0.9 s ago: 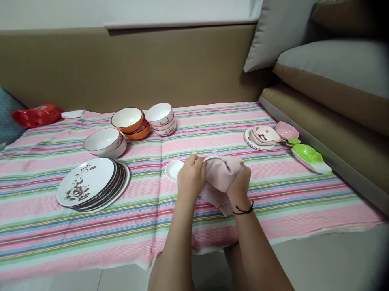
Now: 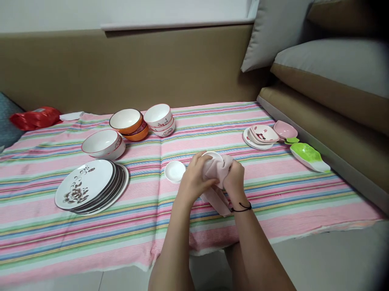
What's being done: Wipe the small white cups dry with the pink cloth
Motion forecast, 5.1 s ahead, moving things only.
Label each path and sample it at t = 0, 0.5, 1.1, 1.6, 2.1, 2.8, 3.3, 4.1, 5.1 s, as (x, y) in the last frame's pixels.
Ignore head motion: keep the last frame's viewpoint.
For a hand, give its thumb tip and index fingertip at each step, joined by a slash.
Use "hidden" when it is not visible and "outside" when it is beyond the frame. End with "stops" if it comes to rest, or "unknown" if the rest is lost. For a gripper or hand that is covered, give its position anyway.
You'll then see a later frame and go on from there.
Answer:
pink cloth: (218, 178) (212, 181) (209, 187) (206, 185) (211, 186) (209, 181) (209, 181) (210, 182) (212, 183)
left hand: (218, 182)/(215, 158) (202, 164)/(205, 163) (202, 161)/(195, 154) (191, 162)/(193, 167) (194, 165)/(195, 164) (194, 157)/(199, 160) (192, 158)/(198, 158) (220, 175)/(210, 153) (221, 179)/(204, 149)
right hand: (221, 165)/(223, 171) (214, 165)/(213, 168) (208, 167)/(208, 160) (207, 168)/(206, 165) (219, 159)/(214, 162) (221, 152)/(215, 161) (220, 152)/(211, 154) (220, 153)/(215, 162) (237, 151)/(228, 150)

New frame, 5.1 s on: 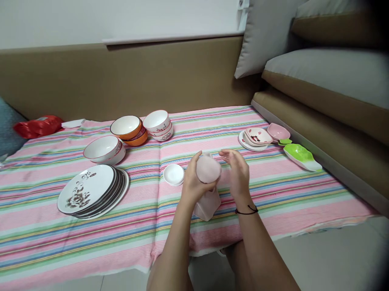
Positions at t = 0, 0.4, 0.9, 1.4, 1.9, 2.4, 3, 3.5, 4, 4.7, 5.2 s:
small white cup: (208, 169) (204, 169) (198, 165) (191, 164) (190, 166) (190, 165) (198, 168) (201, 170) (205, 172) (191, 166) (193, 167)
pink cloth: (208, 184) (206, 184) (202, 184) (200, 186) (200, 186) (197, 186) (201, 185) (202, 185) (204, 186) (197, 183) (197, 184)
left hand: (216, 180)/(200, 152) (218, 181)/(194, 151) (212, 173)/(196, 157) (203, 168)/(196, 156) (206, 168)/(197, 161) (205, 169)/(195, 165) (202, 172)/(197, 174) (203, 176)/(197, 180) (204, 179)/(198, 181) (193, 171)/(193, 175) (194, 173)/(194, 178)
right hand: (230, 153)/(222, 152) (220, 153)/(202, 153) (212, 155)/(200, 149) (202, 165)/(202, 163) (203, 173)/(203, 176) (216, 165)/(216, 165) (201, 169)/(199, 153) (198, 173)/(198, 163) (200, 168)/(201, 164) (196, 174)/(191, 172) (196, 175)/(195, 177)

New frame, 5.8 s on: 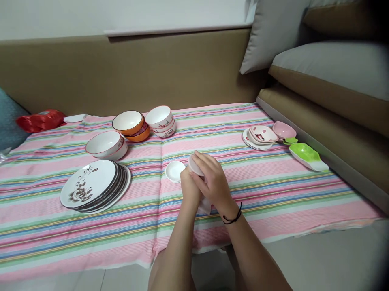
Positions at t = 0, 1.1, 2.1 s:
small white cup: (197, 165) (204, 168) hidden
left hand: (202, 170)/(202, 175) (217, 180)/(204, 157) (192, 165)/(198, 159)
right hand: (193, 172)/(190, 158) (208, 164)/(207, 169) (208, 163)/(204, 153)

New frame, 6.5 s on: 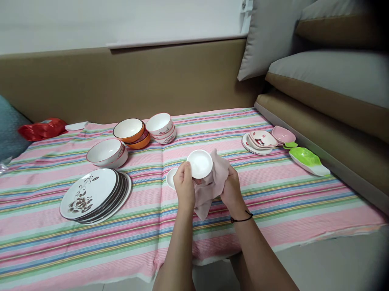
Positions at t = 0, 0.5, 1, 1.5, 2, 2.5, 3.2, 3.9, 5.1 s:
small white cup: (199, 165) (208, 169) (203, 171) (193, 171) (194, 177) (209, 186) (207, 184) (203, 181) (211, 175)
pink cloth: (211, 183) (217, 178) (210, 185) (205, 186) (204, 195) (209, 195) (209, 195) (209, 193) (212, 188)
left hand: (189, 163)/(195, 173) (196, 166)/(202, 175) (192, 166)/(197, 177) (182, 168)/(188, 179) (184, 172)/(191, 177) (203, 180)/(206, 179) (198, 177)/(202, 169) (194, 175)/(195, 172) (205, 174)/(203, 170)
right hand: (214, 169)/(214, 168) (228, 159)/(216, 164) (216, 166)/(214, 170) (209, 174)/(211, 180) (206, 178)/(204, 180) (217, 179)/(218, 185) (214, 179)/(213, 182) (214, 179)/(219, 187) (215, 173)/(215, 174)

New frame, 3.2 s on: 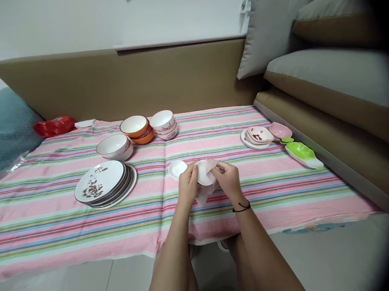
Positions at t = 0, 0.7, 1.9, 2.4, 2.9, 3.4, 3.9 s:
small white cup: (205, 173) (202, 170) (209, 165) (206, 170) (203, 171) (207, 164) (207, 167)
right hand: (212, 168)/(211, 171) (211, 168)/(216, 176) (212, 163)/(213, 164) (212, 165)/(218, 175) (208, 166)/(215, 176) (213, 162)/(214, 169) (212, 164)/(211, 158)

